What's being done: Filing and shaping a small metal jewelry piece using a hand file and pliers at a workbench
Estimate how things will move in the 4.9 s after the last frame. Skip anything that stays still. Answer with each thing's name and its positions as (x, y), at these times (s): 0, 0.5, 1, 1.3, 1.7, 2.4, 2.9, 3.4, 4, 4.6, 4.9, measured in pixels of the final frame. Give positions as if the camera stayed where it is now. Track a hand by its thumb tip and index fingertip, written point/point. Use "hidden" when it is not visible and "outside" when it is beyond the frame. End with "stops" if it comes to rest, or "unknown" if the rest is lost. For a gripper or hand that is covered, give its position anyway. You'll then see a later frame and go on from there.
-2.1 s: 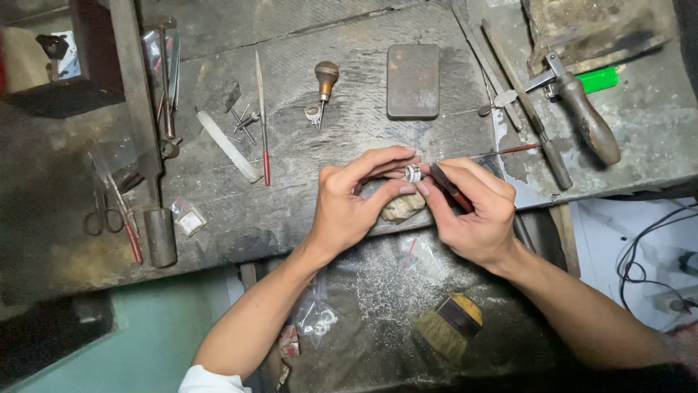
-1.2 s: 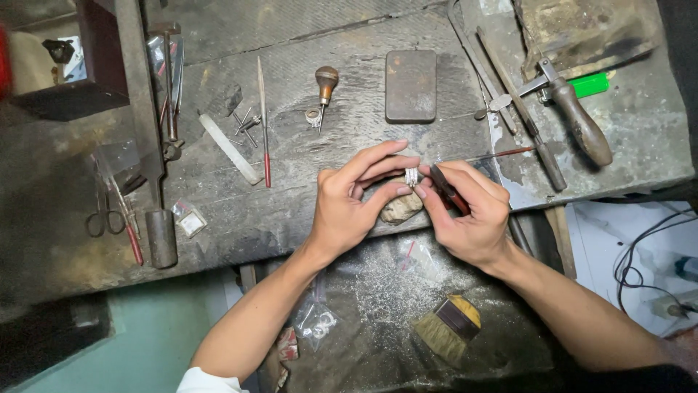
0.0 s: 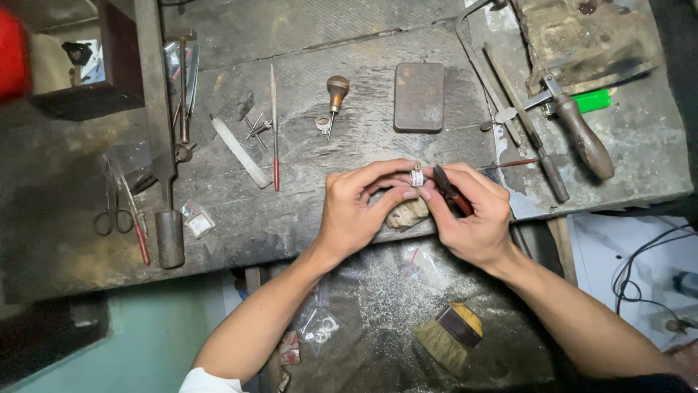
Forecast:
left hand: (417, 190)/(415, 165) (415, 187)/(413, 162) (418, 190)/(412, 149) (419, 190)/(411, 147) (416, 189)/(408, 145) (416, 189)/(408, 149) (415, 189)/(414, 168) (416, 189)/(412, 154) (418, 189)/(409, 146) (420, 190)/(420, 169) (418, 190)/(419, 170)

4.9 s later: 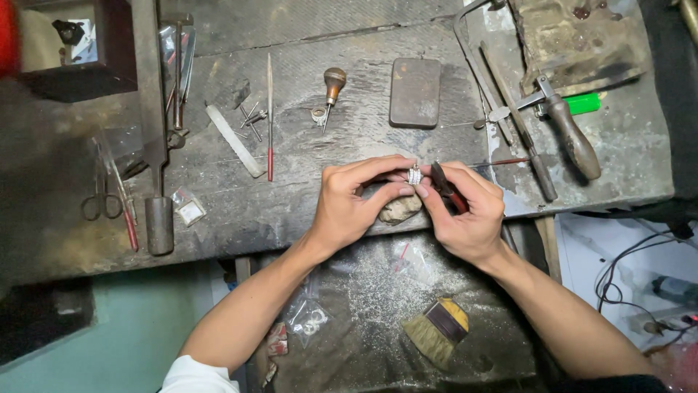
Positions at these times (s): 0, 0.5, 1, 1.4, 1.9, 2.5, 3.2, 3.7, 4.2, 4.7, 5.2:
small silver ring: (414, 176) (414, 177) (415, 178) (417, 182) (419, 188) (414, 189) (413, 189) (413, 189) (412, 190) (414, 185) (404, 168)
red-handled pliers: (447, 188) (448, 188) (450, 188) (473, 186) (465, 209) (452, 205) (448, 199) (447, 197) (446, 201) (456, 181) (441, 176)
left hand: (410, 183)/(411, 163) (411, 185)/(413, 169) (415, 185)/(418, 169) (413, 182)/(427, 174) (411, 188)/(426, 180) (403, 188)/(417, 183) (409, 191)/(409, 187) (410, 191)/(408, 188) (409, 193)/(407, 187) (410, 188)/(416, 182) (402, 178)/(402, 150)
right hand: (420, 181)/(421, 171) (419, 181)/(421, 171) (420, 182)/(424, 172) (449, 190)/(445, 167) (460, 214)/(451, 237) (446, 209)/(447, 241) (442, 204)/(456, 233) (438, 203)/(449, 227) (438, 214)/(451, 249) (431, 191)/(434, 179) (412, 168)/(412, 163)

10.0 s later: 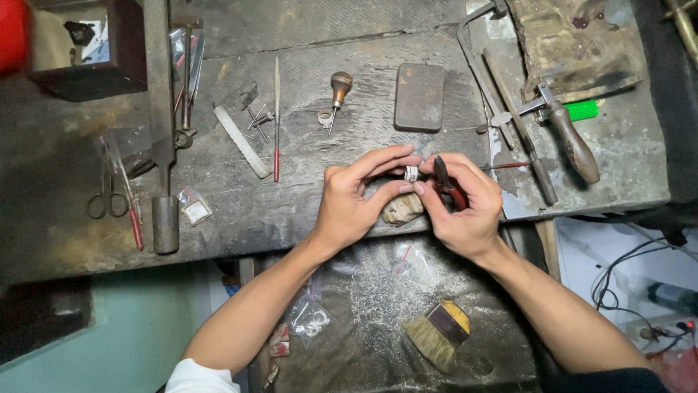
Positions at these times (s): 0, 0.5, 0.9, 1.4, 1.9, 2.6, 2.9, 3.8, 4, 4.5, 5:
small silver ring: (411, 174) (404, 172) (397, 163) (406, 175) (423, 203) (423, 202) (425, 203) (429, 197) stops
red-handled pliers: (448, 182) (421, 101) (365, 33) (376, 38) stops
long hand file with dark handle: (518, 127) (518, 127) (518, 127) (518, 127) (518, 127) (529, 119) (529, 119) (462, 235) (465, 238) (461, 231) (440, 209)
left hand: (418, 183)/(416, 149) (409, 177)/(409, 158) (403, 176)/(401, 152) (413, 187)/(411, 163) (428, 215)/(434, 195) (426, 212)/(436, 192) (426, 216)/(437, 192) (426, 211)/(428, 197) (425, 211)/(429, 194) (423, 209)/(427, 194) (423, 208)/(432, 190)
right hand: (417, 178)/(424, 169) (423, 108)/(408, 94) (361, 45)/(363, 21) (496, 216)/(498, 197) (532, 217)/(534, 197) (535, 166)/(536, 134) (541, 154)/(535, 121) (483, 263)/(476, 243) (486, 264)/(479, 249) (481, 254)/(471, 238) (466, 232)/(452, 214)

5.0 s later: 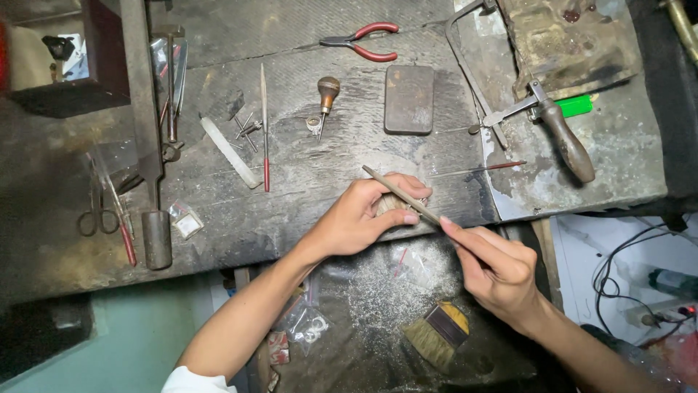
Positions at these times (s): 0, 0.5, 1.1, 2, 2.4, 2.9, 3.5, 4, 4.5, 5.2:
long hand file with dark handle: (432, 217) (443, 230) (440, 228) (439, 224) (429, 215) (442, 230) (435, 222) (436, 218) (433, 216) (441, 226)
right hand: (460, 238)/(445, 221) (463, 249)/(449, 243) (460, 247)/(446, 242) (460, 240)/(446, 235) (450, 231)/(437, 225) (462, 247)/(448, 241) (454, 238)/(442, 233) (455, 233)/(443, 226) (454, 235)/(440, 228) (460, 242)/(447, 236)

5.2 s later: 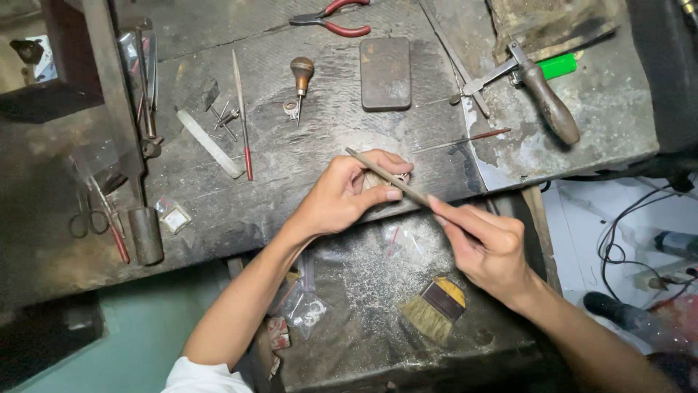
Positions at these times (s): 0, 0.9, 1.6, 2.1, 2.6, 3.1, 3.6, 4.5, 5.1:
long hand file with dark handle: (420, 200) (403, 180) (414, 193) (416, 192) (408, 185) (406, 179) (420, 189) (432, 208) (422, 201)
right hand: (443, 216)/(429, 210) (431, 200)/(416, 194) (437, 212)/(424, 205) (437, 209)/(424, 203) (434, 205)/(418, 199) (428, 199)/(414, 193) (438, 208)/(426, 201) (450, 225)/(439, 218) (437, 217)/(426, 210)

